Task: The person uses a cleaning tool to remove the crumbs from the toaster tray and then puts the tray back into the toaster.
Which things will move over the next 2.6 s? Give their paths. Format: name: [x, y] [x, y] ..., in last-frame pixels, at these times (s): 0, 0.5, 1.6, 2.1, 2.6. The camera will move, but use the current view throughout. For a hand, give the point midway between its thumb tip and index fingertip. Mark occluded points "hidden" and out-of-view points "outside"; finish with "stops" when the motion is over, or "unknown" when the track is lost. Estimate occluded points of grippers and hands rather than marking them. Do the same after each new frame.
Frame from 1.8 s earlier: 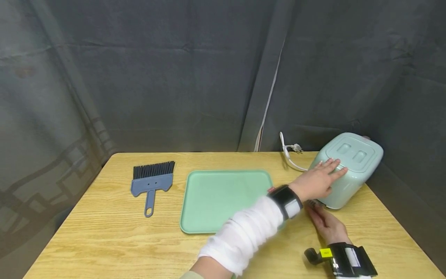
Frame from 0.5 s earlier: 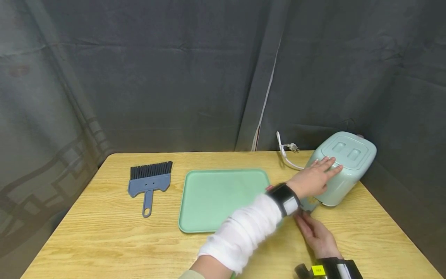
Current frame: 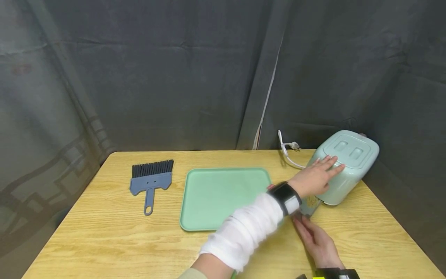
metal toaster crumb tray: [309, 205] [309, 206] [307, 211] [304, 212] [292, 207]
right hand: [308, 219] [307, 223] [300, 230] [298, 233] [296, 234]

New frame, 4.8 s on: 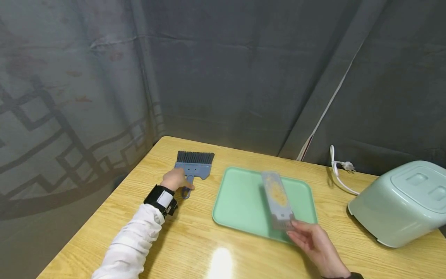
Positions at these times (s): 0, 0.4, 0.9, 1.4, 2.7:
metal toaster crumb tray: [277, 198] [279, 199] [281, 198] [284, 200] [293, 206]
blue hand brush with black bristles: [193, 169] [193, 169] [191, 167] [190, 165] [190, 159]
left hand: [189, 187] [190, 190] [185, 186] [179, 181] [169, 164]
right hand: [295, 225] [296, 226] [299, 225] [309, 225] [322, 227]

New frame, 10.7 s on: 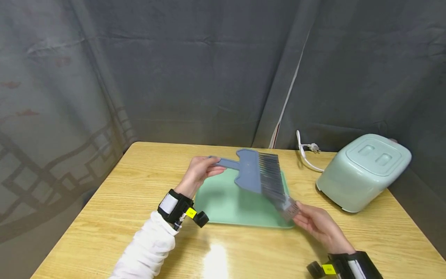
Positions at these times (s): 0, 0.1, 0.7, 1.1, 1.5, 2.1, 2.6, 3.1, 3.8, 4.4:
metal toaster crumb tray: [284, 204] [287, 207] [288, 210] [289, 210] [287, 206] [282, 202] [278, 200] [277, 199] [280, 201] [283, 199]
blue hand brush with black bristles: [249, 170] [251, 171] [255, 177] [253, 179] [249, 180] [242, 179] [235, 177] [228, 176] [219, 176] [213, 175]
left hand: [222, 161] [225, 161] [230, 166] [229, 168] [225, 169] [218, 170] [211, 169] [203, 168] [194, 169] [187, 169]
right hand: [299, 208] [298, 208] [297, 208] [298, 208] [299, 209] [301, 211] [303, 211] [304, 211] [307, 212] [310, 210]

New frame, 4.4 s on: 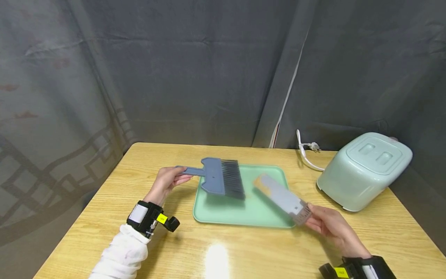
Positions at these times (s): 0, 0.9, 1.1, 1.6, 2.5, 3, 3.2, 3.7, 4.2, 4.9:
metal toaster crumb tray: [283, 198] [280, 198] [285, 203] [296, 209] [286, 203] [280, 201] [279, 199] [280, 199] stops
blue hand brush with black bristles: [213, 175] [235, 179] [246, 182] [258, 187] [246, 183] [238, 180] [235, 179] [230, 178] [225, 179] [212, 176]
left hand: [187, 169] [209, 170] [219, 172] [233, 175] [222, 173] [213, 171] [211, 171] [205, 171] [200, 171] [186, 170]
right hand: [311, 210] [305, 209] [302, 209] [301, 208] [302, 209] [302, 209] [304, 210] [306, 210] [306, 210] [312, 210]

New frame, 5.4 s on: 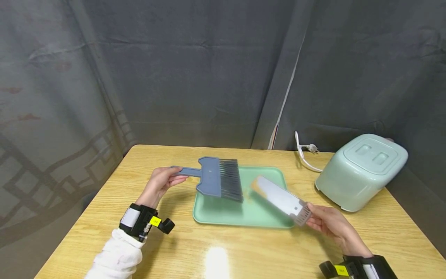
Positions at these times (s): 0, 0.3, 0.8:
blue hand brush with black bristles: [210, 176] [214, 176] [239, 175]
left hand: [183, 170] [187, 169] [211, 165]

